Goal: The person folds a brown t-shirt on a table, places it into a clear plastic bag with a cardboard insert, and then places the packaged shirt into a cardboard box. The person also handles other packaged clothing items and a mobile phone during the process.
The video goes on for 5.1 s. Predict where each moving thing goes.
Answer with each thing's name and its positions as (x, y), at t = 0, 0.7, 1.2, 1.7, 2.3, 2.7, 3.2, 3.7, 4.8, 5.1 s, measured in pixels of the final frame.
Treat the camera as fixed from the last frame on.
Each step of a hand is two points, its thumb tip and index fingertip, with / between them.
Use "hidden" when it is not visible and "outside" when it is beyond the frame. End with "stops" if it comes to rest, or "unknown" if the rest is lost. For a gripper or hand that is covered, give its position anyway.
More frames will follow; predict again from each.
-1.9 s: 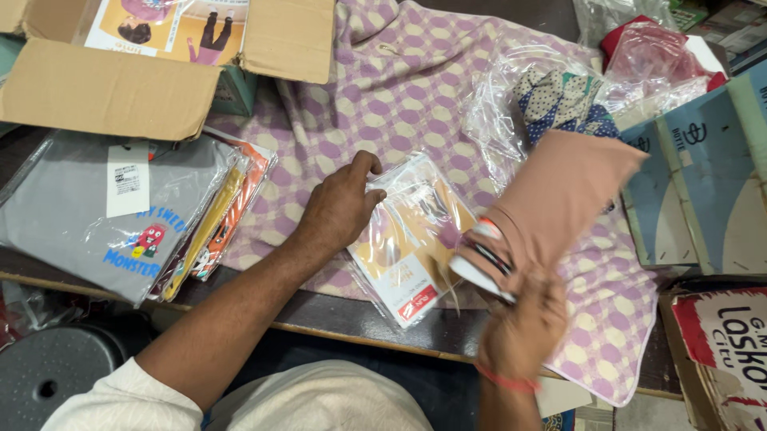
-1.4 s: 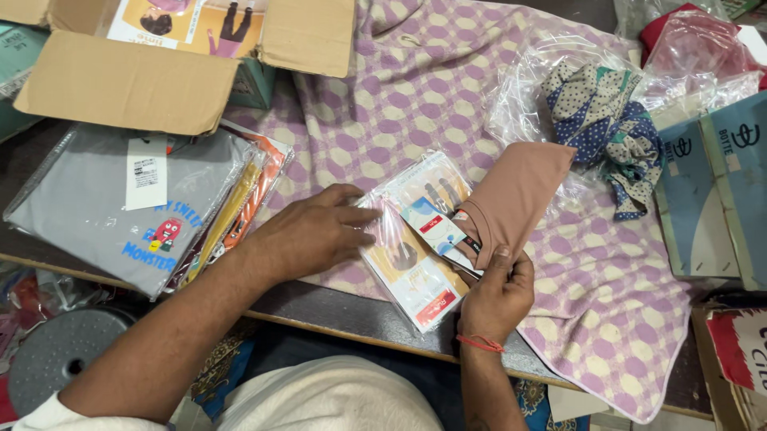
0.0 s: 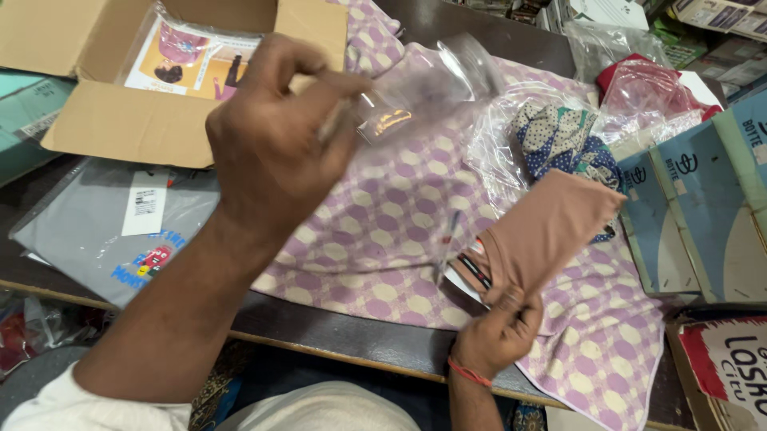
brown t-shirt: (539, 237) (470, 355) (440, 364) (444, 272) (425, 280) (435, 304) (467, 335) (461, 335) (566, 211) (453, 224)
clear plastic bag with printed insert: (419, 93) (399, 217) (439, 228) (451, 164) (428, 198) (432, 212) (448, 232) (443, 231) (402, 262) (385, 269)
left hand: (341, 124)/(341, 101) (418, 238)/(426, 241) (482, 329)/(477, 277) (329, 232)/(438, 221) (335, 251)/(364, 197) (392, 258)/(414, 238) (417, 264)/(414, 256) (406, 263)/(406, 259) (348, 275)/(345, 249) (353, 287)/(343, 266)
right hand: (514, 291)/(513, 284) (496, 332)/(505, 318) (476, 373)/(477, 352) (470, 329)/(481, 309) (444, 322)/(457, 301) (451, 345)/(463, 327) (498, 378)/(510, 361) (490, 379)/(502, 359) (564, 284)/(544, 270) (477, 274)/(470, 267)

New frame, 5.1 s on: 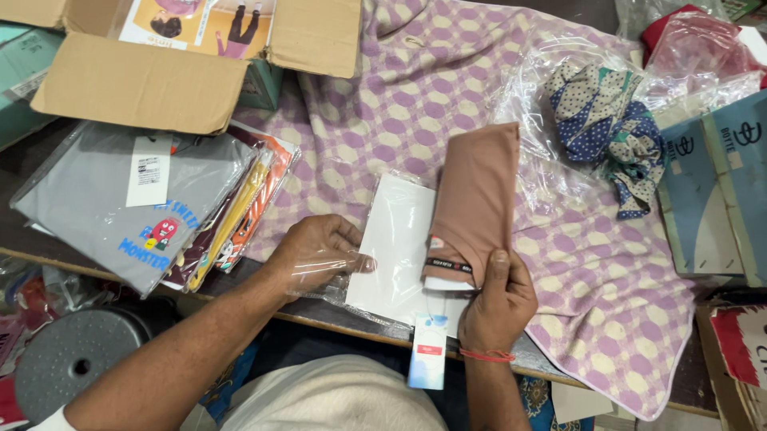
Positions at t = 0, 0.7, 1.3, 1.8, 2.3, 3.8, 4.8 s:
brown t-shirt: (475, 206) (495, 229) (487, 238) (485, 239) (499, 238) (459, 222) (375, 251)
clear plastic bag with printed insert: (401, 251) (402, 258) (404, 258) (408, 262) (399, 250) (431, 193) (431, 193)
printed card of boy in blue shirt: hidden hidden hidden hidden hidden (439, 295) (739, 277)
left hand: (370, 269)/(358, 248) (376, 266)/(351, 253) (363, 256)/(359, 238) (387, 267)/(371, 248) (366, 237)/(349, 242) (451, 151)/(452, 149) (411, 224)/(402, 208)
right hand: (499, 258)/(492, 250) (521, 284)/(516, 273) (505, 286)/(504, 275) (502, 286)/(502, 277) (516, 284)/(514, 274) (507, 295)/(560, 268) (756, 333)/outside

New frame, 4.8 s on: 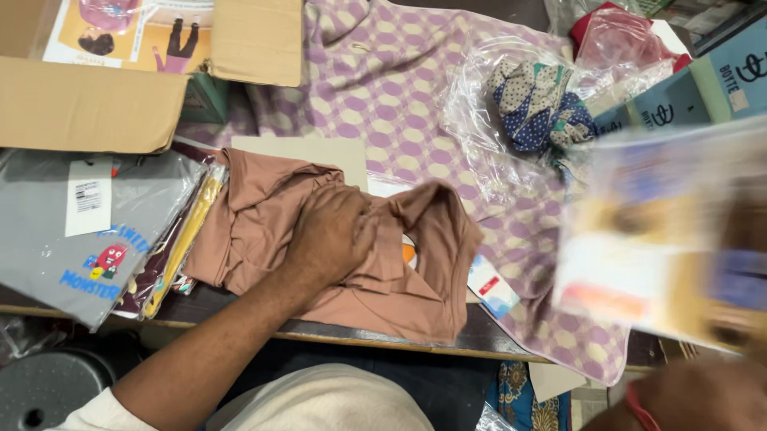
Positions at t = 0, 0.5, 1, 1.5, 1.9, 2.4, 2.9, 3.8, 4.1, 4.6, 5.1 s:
brown t-shirt: (342, 251) (321, 248) (321, 249) (327, 248) (340, 247) (535, 159) (456, 205) (416, 226) (416, 226) (427, 231) (444, 243)
printed card of boy in blue shirt: (665, 239) (547, 142) (526, 164) stops
plain cardboard sheet: (306, 158) (306, 158) (306, 158) (506, 82) (535, 208) (565, 269) (599, 238) (672, 171) (381, 208) (368, 211) (372, 229)
left hand: (374, 221)/(364, 207) (376, 241)/(362, 212) (380, 236)/(371, 214) (373, 229)/(363, 213) (421, 207)/(424, 199) unknown
right hand: (682, 287)/(699, 290) (585, 198)/(598, 205) (395, 155)/(411, 136) (516, 192)/(514, 194) (503, 269)/(522, 256) (626, 242)/(620, 238) (426, 37)/outside (640, 275)/(653, 266) (411, 308)/(413, 269) (523, 276)/(544, 264) (386, 234)/(412, 201)

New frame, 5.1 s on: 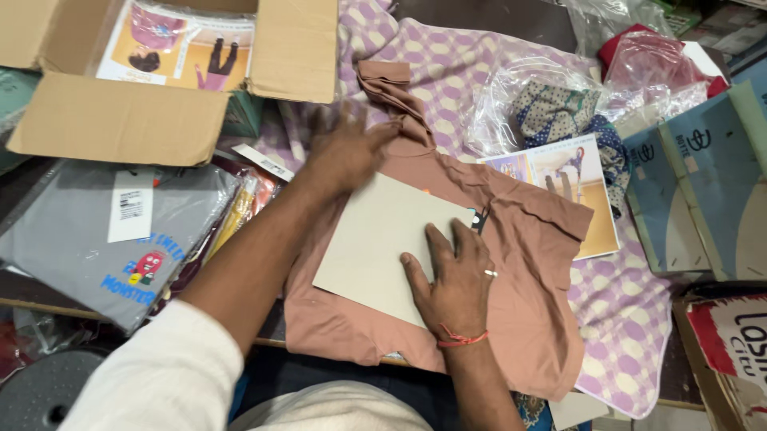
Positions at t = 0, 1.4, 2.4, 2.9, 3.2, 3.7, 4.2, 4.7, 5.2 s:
brown t-shirt: (461, 263) (442, 241) (442, 241) (452, 247) (457, 249) (454, 255) stops
plain cardboard sheet: (389, 248) (362, 232) (357, 234) (358, 215) stops
left hand: (387, 148)/(398, 123) (392, 345)/(380, 267) (346, 396)/(368, 344) (328, 319)/(335, 302) (361, 234)/(356, 224) (366, 251)/(376, 235) (351, 225)/(360, 232) (348, 222)/(361, 225) (334, 303)/(326, 296)
right hand: (404, 253)/(432, 221) (420, 248)/(412, 225) (367, 269)/(403, 225) (371, 268)/(386, 217) (414, 277)/(414, 248) (533, 370)/(527, 352) (556, 354)/(557, 294) (576, 295)/(606, 287) (365, 332)/(371, 330)

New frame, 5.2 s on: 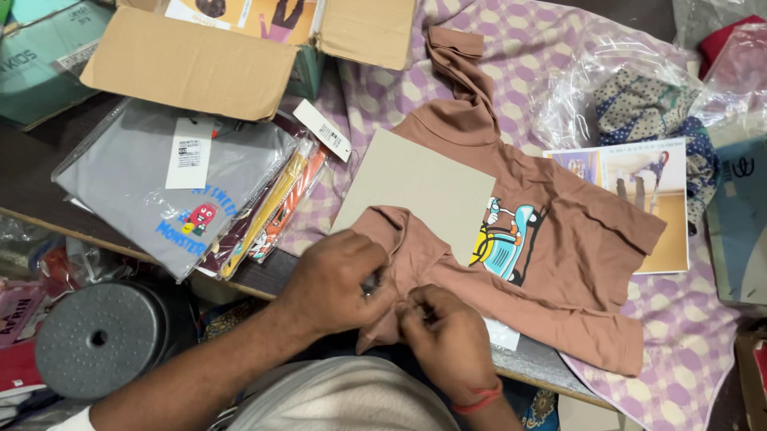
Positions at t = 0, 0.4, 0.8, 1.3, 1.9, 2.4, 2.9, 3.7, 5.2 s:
brown t-shirt: (503, 239) (492, 235) (505, 234) (494, 233) (494, 234) (499, 241) (487, 238) (491, 221) (484, 238)
left hand: (384, 272)/(376, 264) (375, 268)/(383, 247) (395, 264)/(398, 237) (413, 279)/(411, 233) (413, 284)/(421, 231) (396, 287)/(413, 240) (385, 303)/(385, 253) (395, 317)/(393, 253) (451, 226)/(453, 157)
right hand: (406, 306)/(411, 304) (410, 299)/(431, 280) (532, 254)/(514, 253) (553, 307)/(538, 278) (564, 255)/(584, 257) (572, 294)/(614, 266) (525, 267)/(546, 253) (395, 216)/(427, 160) (400, 256)/(425, 218)

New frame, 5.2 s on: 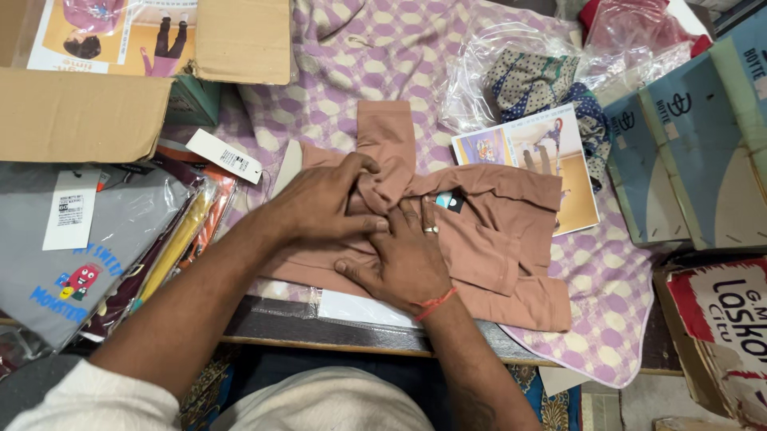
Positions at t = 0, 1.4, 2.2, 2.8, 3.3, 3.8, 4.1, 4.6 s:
brown t-shirt: (419, 233) (410, 238) (412, 237) (414, 236) (428, 239) (423, 233) (427, 233) (341, 230)
left hand: (386, 229)/(377, 161) (346, 251)/(355, 223) (342, 240)/(339, 222) (362, 197)/(358, 194) (396, 286)/(404, 195) (378, 258)/(388, 212) (378, 257)/(384, 206) (287, 142)/(330, 160)
right hand: (343, 267)/(364, 225) (468, 177)/(474, 163) (553, 247)/(549, 248) (513, 237)/(535, 210) (520, 246)/(571, 257) (548, 234)/(574, 246) (559, 214)/(581, 228) (289, 181)/(301, 166)

